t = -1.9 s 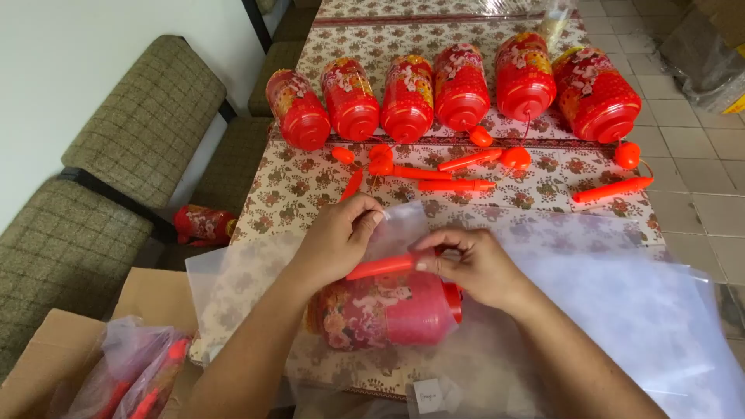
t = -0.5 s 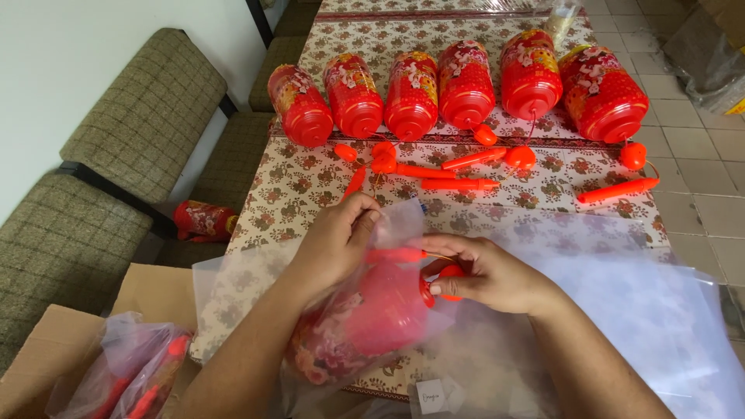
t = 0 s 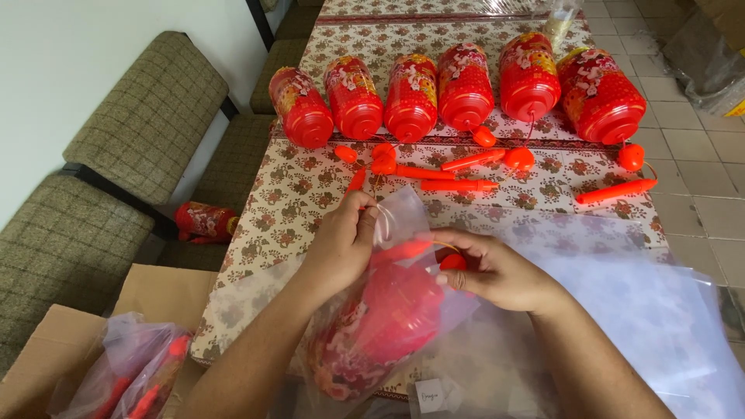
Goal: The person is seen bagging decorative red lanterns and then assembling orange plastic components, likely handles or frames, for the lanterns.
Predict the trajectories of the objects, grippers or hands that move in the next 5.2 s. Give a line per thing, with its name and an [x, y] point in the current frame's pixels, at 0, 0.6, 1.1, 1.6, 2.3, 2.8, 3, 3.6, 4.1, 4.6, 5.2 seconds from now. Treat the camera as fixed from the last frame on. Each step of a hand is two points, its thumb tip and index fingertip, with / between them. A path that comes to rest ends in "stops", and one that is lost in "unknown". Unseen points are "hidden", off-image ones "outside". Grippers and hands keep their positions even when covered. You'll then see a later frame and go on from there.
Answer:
red decorated lantern: [378, 328] [382, 330] [386, 327] [386, 310] [401, 333] [388, 361] [386, 363] [371, 358] [359, 367] [353, 364] [367, 363]
clear plastic bag: [375, 303] [382, 300] [389, 297] [382, 281] [395, 304] [382, 319] [382, 320] [362, 312] [358, 324] [359, 303] [369, 312]
orange lantern handle: [398, 251] [374, 267] [356, 294] [353, 279] [353, 316] [330, 358] [329, 358] [318, 387] hidden hidden hidden
left hand: [373, 212]/[377, 213] [366, 213]/[371, 213] [365, 210]/[372, 211] [324, 202]/[329, 201] [310, 241]/[321, 233] [286, 281]/[289, 270] [286, 270]/[293, 262] [295, 239]/[292, 221] [264, 266]/[289, 264] [282, 239]/[301, 263] [360, 285]/[356, 280]
right hand: [435, 280]/[414, 236] [442, 277]/[436, 215] [471, 231]/[423, 243] [462, 253]/[446, 243] [480, 258]/[489, 260] [501, 269]/[504, 264] [494, 292]/[467, 189] [438, 292]/[442, 310] [447, 293]/[459, 314] [421, 305]/[396, 307] [399, 289]/[437, 317]

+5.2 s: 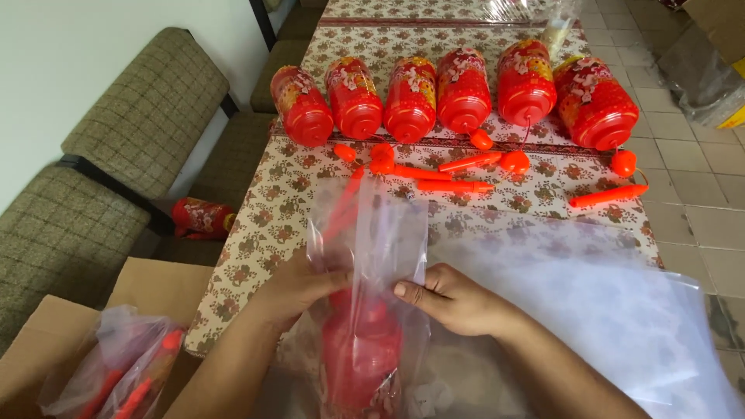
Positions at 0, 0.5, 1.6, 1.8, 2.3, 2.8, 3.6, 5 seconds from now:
red decorated lantern: [361, 355] [364, 347] [357, 346] [359, 343] [374, 353] [373, 372] [362, 358] [385, 346]
clear plastic bag: [364, 305] [365, 299] [357, 288] [358, 290] [368, 294] [361, 314] [360, 304] [376, 295]
left hand: [357, 279]/[353, 273] [353, 254]/[353, 248] [326, 221]/[339, 245] [322, 219]/[338, 234] [311, 255]/[327, 277] [298, 291]/[317, 308] [274, 259]/[302, 256] [311, 241]/[283, 213]
right hand: [394, 283]/[431, 311] [403, 275]/[405, 297] [414, 258]/[416, 268] [417, 263]/[417, 290] [431, 267]/[405, 261] [452, 340]/[451, 322] [449, 301]/[443, 308] [433, 246]/[424, 239]

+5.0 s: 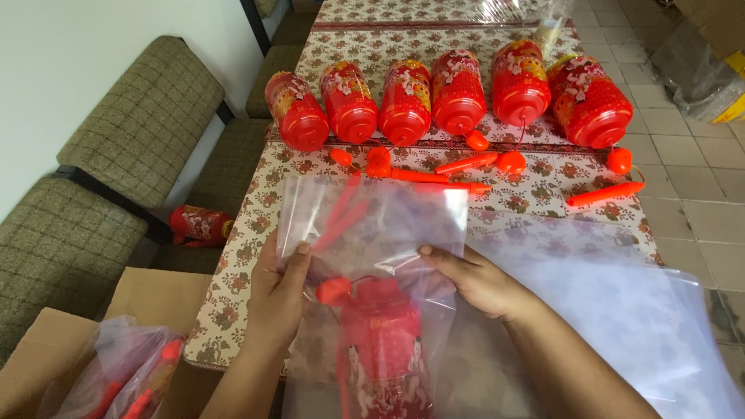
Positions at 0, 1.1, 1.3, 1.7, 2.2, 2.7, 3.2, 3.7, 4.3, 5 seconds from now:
red decorated lantern: [383, 351] [379, 350] [374, 349] [367, 343] [373, 343] [384, 346] [387, 344] [394, 347] [429, 336] [420, 312]
clear plastic bag: [372, 300] [368, 296] [360, 295] [347, 291] [352, 292] [361, 300] [372, 299] [383, 296] [430, 304] [417, 289]
left hand: [305, 248]/[277, 220] [280, 243]/[298, 275] [273, 242]/[298, 258] [248, 244]/[292, 256] [257, 244]/[286, 258] [291, 248]/[311, 262] [337, 279]/[336, 235] [368, 335]/[381, 242] [347, 329]/[381, 246] [356, 257]/[365, 268]
right hand: [428, 250]/[420, 242] [431, 239]/[413, 266] [428, 269]/[408, 264] [429, 274]/[432, 275] [427, 271]/[421, 271] [409, 273]/[396, 267] [415, 270]/[409, 276] [419, 260]/[407, 264] [446, 238]/[447, 250] [469, 218]/[453, 224]

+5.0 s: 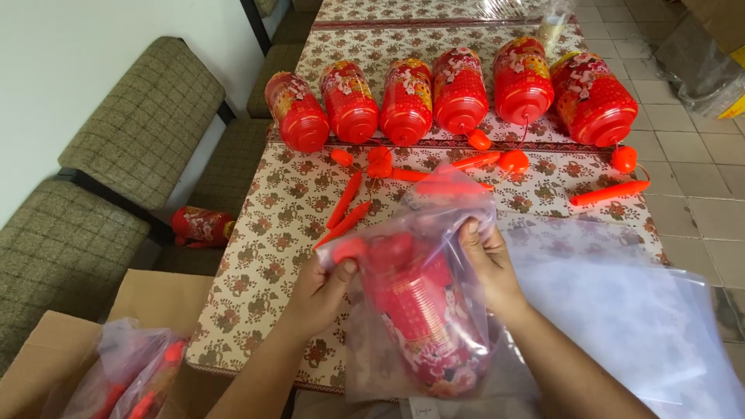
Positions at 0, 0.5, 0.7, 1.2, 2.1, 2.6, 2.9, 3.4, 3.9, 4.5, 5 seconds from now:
red decorated lantern: [423, 314] [386, 267] [382, 269] [373, 269] [382, 304] [379, 279] [375, 286] [379, 280] [378, 273] [358, 277] [353, 272]
clear plastic bag: [419, 291] [390, 237] [388, 243] [384, 242] [385, 289] [389, 268] [385, 278] [381, 271] [382, 264] [363, 271] [361, 260]
left hand: [357, 259]/[366, 270] [328, 228]/[338, 225] [326, 245]/[330, 211] [371, 311]/[372, 249] [349, 298]/[379, 248] [353, 340]/[363, 274] [372, 346]/[372, 268] [381, 336]/[371, 276] [383, 329]/[365, 255] [368, 335]/[354, 263] [338, 348]/[321, 290]
right hand: [472, 218]/[455, 224] [424, 310]/[417, 224] [419, 313]/[413, 228] [416, 313]/[409, 232] [412, 313]/[416, 241] [410, 315]/[415, 264] [412, 325]/[415, 263] [411, 345]/[406, 240] [411, 320]/[406, 252] [383, 322]/[374, 262] [396, 313]/[373, 270]

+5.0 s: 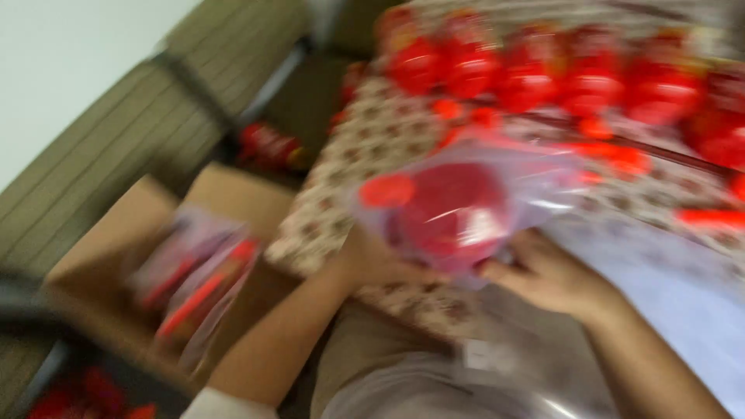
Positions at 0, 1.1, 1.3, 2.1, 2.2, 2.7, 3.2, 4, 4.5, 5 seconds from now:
red decorated lantern: [452, 218] [44, 337] [69, 335] [101, 304] [97, 316] [27, 326] [119, 290] [174, 272] [244, 251] [244, 251]
clear plastic bag: [463, 207] [61, 323] [79, 324] [68, 304] [69, 315] [19, 317] [107, 283] [269, 220] stops
orange lantern handle: [405, 183] [405, 183] [405, 183] [405, 183] [405, 183] [405, 183] [405, 183] [405, 183] [377, 200] [399, 201]
left hand: [440, 280]/[421, 226] [145, 263]/[168, 245] [177, 270]/[172, 269] [154, 264]/[145, 245] [179, 299]/[145, 247] [113, 288]/[97, 266] [190, 316]/[175, 266] [187, 262]/[159, 218] [396, 208]/[382, 192] [419, 201]/[421, 167]
right hand: [480, 266]/[462, 223] [269, 301]/[251, 308] [247, 313]/[254, 310] [201, 306]/[217, 298] [191, 282]/[196, 277] [164, 276]/[172, 265] [229, 287]/[233, 283] [393, 306]/[353, 271] [439, 240]/[437, 234] [455, 222]/[451, 216]

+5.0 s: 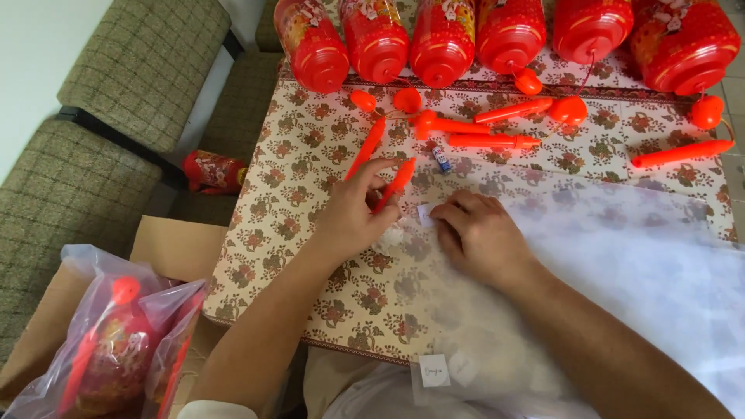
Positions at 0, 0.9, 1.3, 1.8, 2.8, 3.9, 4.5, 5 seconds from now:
red decorated lantern: [442, 35] [490, 70] [496, 89] [512, 84] [335, 188] [327, 180] stops
orange lantern handle: [393, 189] [463, 220] [474, 254] [475, 278] [479, 305] [502, 211] [507, 207] [476, 207]
left hand: [397, 205]/[397, 167] [457, 230]/[462, 199] [464, 270]/[473, 238] [467, 297]/[480, 273] [478, 310]/[505, 291] [483, 221]/[506, 200] [488, 218]/[494, 197] [464, 215]/[473, 196]
right hand: [440, 224]/[435, 217] [512, 145]/[484, 163] [504, 133]/[473, 151] [499, 147]/[481, 175] [422, 193]/[423, 212] [513, 210]/[535, 232] [512, 217]/[498, 206] [480, 224]/[484, 204]

